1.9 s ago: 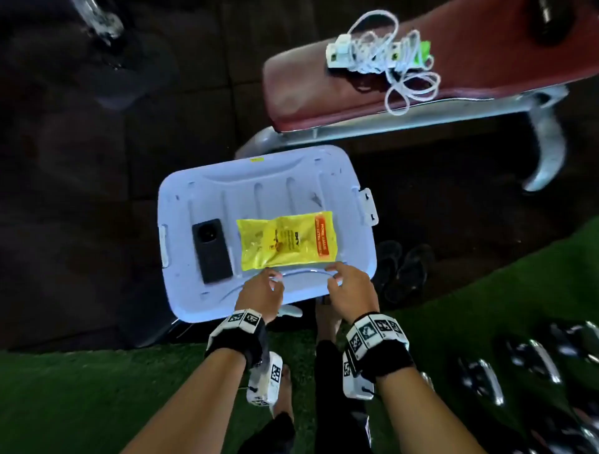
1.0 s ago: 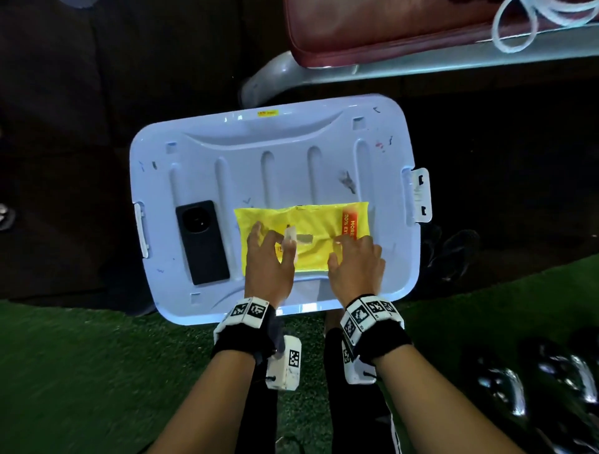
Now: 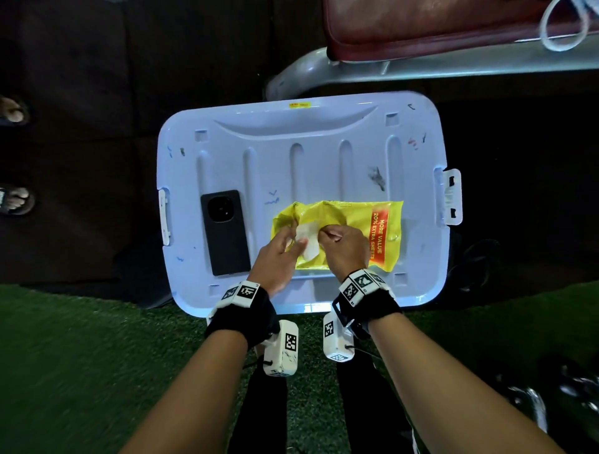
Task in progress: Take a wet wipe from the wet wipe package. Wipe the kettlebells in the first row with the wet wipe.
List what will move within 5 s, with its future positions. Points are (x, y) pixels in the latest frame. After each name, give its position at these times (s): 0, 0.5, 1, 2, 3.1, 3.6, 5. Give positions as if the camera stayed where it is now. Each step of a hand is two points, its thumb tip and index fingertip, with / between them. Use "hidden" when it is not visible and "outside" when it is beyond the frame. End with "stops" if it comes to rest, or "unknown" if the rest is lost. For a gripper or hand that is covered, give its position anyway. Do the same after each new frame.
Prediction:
white wet wipe: (323, 235) (359, 238) (353, 252) (413, 257) (479, 450) (470, 440) (453, 432)
left hand: (305, 238)/(305, 241) (305, 238)/(302, 229) (316, 242)/(312, 237) (357, 266)/(353, 237) (434, 399)/(446, 374) (438, 404)/(450, 386) (438, 405)/(451, 393)
right hand: (320, 233)/(317, 235) (386, 238)/(387, 243) (339, 253)/(348, 236) (410, 254)/(422, 241) (479, 451)/(489, 451) (472, 444)/(479, 442) (455, 436)/(457, 435)

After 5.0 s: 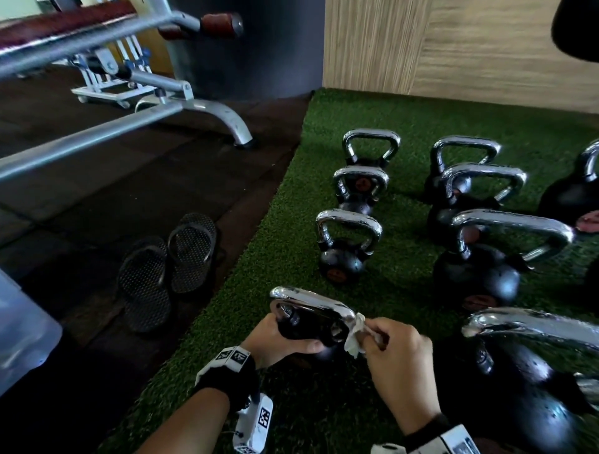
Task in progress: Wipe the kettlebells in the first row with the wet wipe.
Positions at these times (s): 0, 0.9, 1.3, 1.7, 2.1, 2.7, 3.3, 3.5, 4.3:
white wet wipe: (355, 334) (326, 344) (311, 291) (291, 291) (273, 295) (282, 311) (308, 277) (316, 267) (297, 303)
left hand: (322, 347)/(317, 318) (315, 328)/(333, 334) (303, 291)/(306, 270) (278, 293)/(286, 275) (260, 292)/(272, 282) (282, 310)/(287, 306) (308, 292)/(311, 298) (308, 280)/(312, 275) (293, 318)/(296, 310)
right hand: (363, 334)/(356, 328) (323, 336)/(340, 332) (331, 350)/(345, 318) (320, 342)/(339, 341) (321, 343)/(339, 337) (324, 352)/(338, 346) (319, 334)/(326, 310) stops

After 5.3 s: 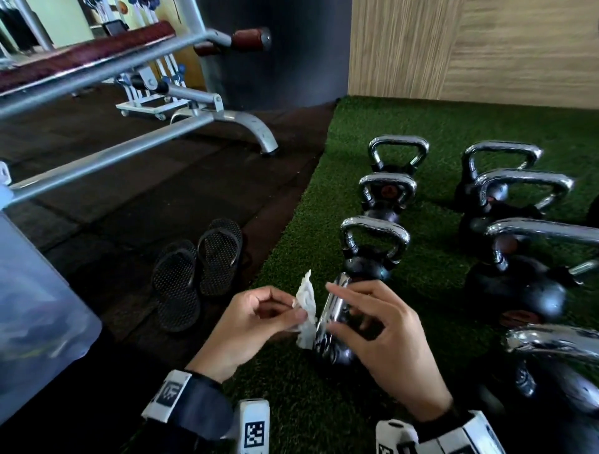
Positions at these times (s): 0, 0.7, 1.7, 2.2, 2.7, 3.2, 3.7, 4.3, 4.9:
white wet wipe: (305, 311) (368, 295) (342, 285) (327, 317) (328, 339) (330, 335) (333, 331) (348, 311) (355, 295)
small black kettlebell with chrome handle: (335, 333) (335, 333) (331, 327) (329, 325) (325, 323) (329, 327) (329, 328) stops
left hand: (302, 317)/(298, 308) (301, 327)/(314, 288) (341, 375)/(341, 311) (342, 368)/(356, 326) (337, 375)/(333, 345) (337, 378)/(344, 327) (333, 378)/(337, 330) (334, 378)/(350, 312) (334, 377)/(335, 302)
right hand: (328, 328)/(329, 288) (367, 298)/(367, 291) (346, 301)/(334, 283) (330, 320)/(327, 307) (327, 355)/(325, 344) (331, 341)/(322, 336) (326, 328)/(318, 324) (329, 326)/(342, 312) (347, 296)/(348, 285)

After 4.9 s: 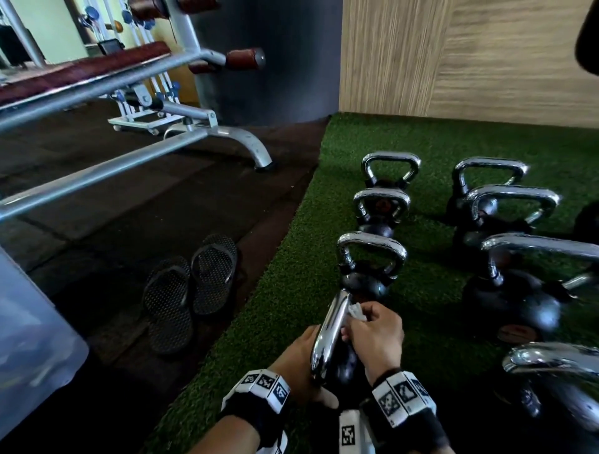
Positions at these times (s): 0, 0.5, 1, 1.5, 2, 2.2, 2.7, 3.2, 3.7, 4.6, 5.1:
white wet wipe: (355, 313) (353, 320) (367, 317) (392, 338) (413, 232) (405, 220) (381, 223) (391, 239) (408, 252) (407, 242) (378, 216)
small black kettlebell with chrome handle: (368, 270) (368, 270) (368, 270) (368, 270) (368, 270) (368, 270) (364, 263) (365, 262) (370, 257) (370, 247) (370, 247)
left hand: (336, 401)/(335, 321) (326, 409)/(341, 331) (319, 366)/(339, 320) (319, 336)/(349, 304) (325, 274)/(327, 259) (320, 265)/(320, 248) (353, 286)/(342, 265) (361, 288)/(357, 275) (361, 283)/(358, 275) (344, 220)/(350, 214) (377, 209)/(383, 208)
right hand: (347, 314)/(348, 303) (350, 323)/(354, 319) (366, 322)/(367, 322) (383, 352)/(382, 335) (410, 239)/(406, 230) (404, 219)/(404, 209) (380, 220)/(377, 218) (400, 240)/(391, 241) (415, 252)/(408, 253) (408, 241)/(413, 239) (380, 218)/(398, 206)

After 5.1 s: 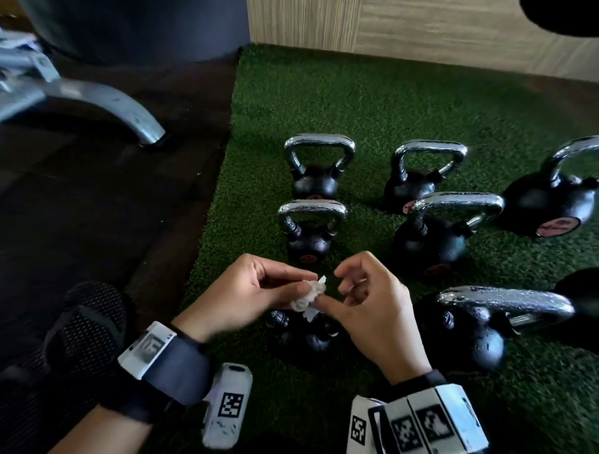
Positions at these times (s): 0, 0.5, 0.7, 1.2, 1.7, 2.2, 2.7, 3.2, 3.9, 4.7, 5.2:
white wet wipe: (310, 296) (282, 288) (275, 289) (263, 326) (278, 299) (300, 292) (303, 282) (294, 317) (286, 354) (310, 290) (323, 299)
left hand: (308, 288)/(317, 275) (284, 300)/(289, 281) (274, 307)/(278, 288) (264, 323)/(266, 312) (283, 295)/(284, 286) (300, 292)/(301, 281) (302, 281)/(308, 270) (292, 319)/(297, 308) (288, 354)/(295, 341) (299, 288)/(295, 267) (307, 377)/(311, 299)
right hand: (313, 298)/(338, 279) (314, 344)/(325, 325) (316, 343)/(327, 324) (315, 343)/(330, 327) (331, 364)/(331, 350) (297, 331)/(303, 316) (297, 323)/(307, 307) (295, 325)/(305, 310) (299, 327)/(311, 311) (308, 294)/(313, 271) (317, 295)/(319, 294)

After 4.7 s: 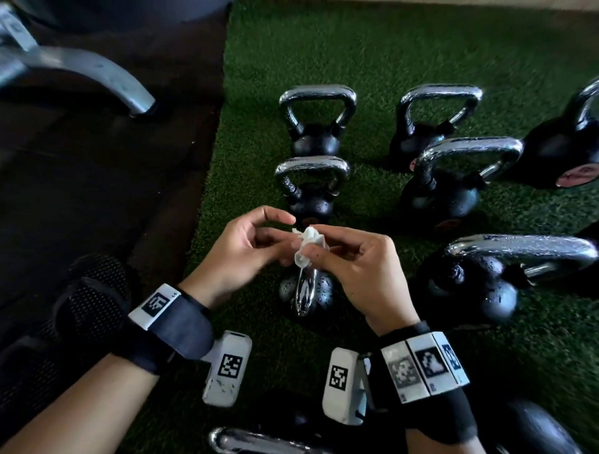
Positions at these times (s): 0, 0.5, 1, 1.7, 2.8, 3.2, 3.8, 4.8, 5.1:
white wet wipe: (308, 245) (326, 260) (330, 240) (306, 282) (307, 298) (311, 280) (321, 257) (331, 236) (337, 251)
small black kettlebell with chrome handle: (308, 288) (311, 284) (310, 279) (300, 264) (304, 280) (306, 277) (307, 280) stops
left hand: (296, 244)/(292, 223) (312, 336)/(314, 261) (298, 306)/(306, 267) (304, 315)/(306, 293) (297, 329)/(310, 260) (300, 327)/(312, 278) (301, 330)/(307, 259) (313, 311)/(300, 244) (279, 297)/(312, 244)
right hand: (305, 249)/(310, 225) (320, 256)/(321, 256) (323, 240)/(325, 230) (301, 284)/(307, 277) (310, 309)/(290, 294) (299, 285)/(292, 272) (314, 255)/(315, 259) (340, 243)/(315, 213) (343, 257)/(343, 263)

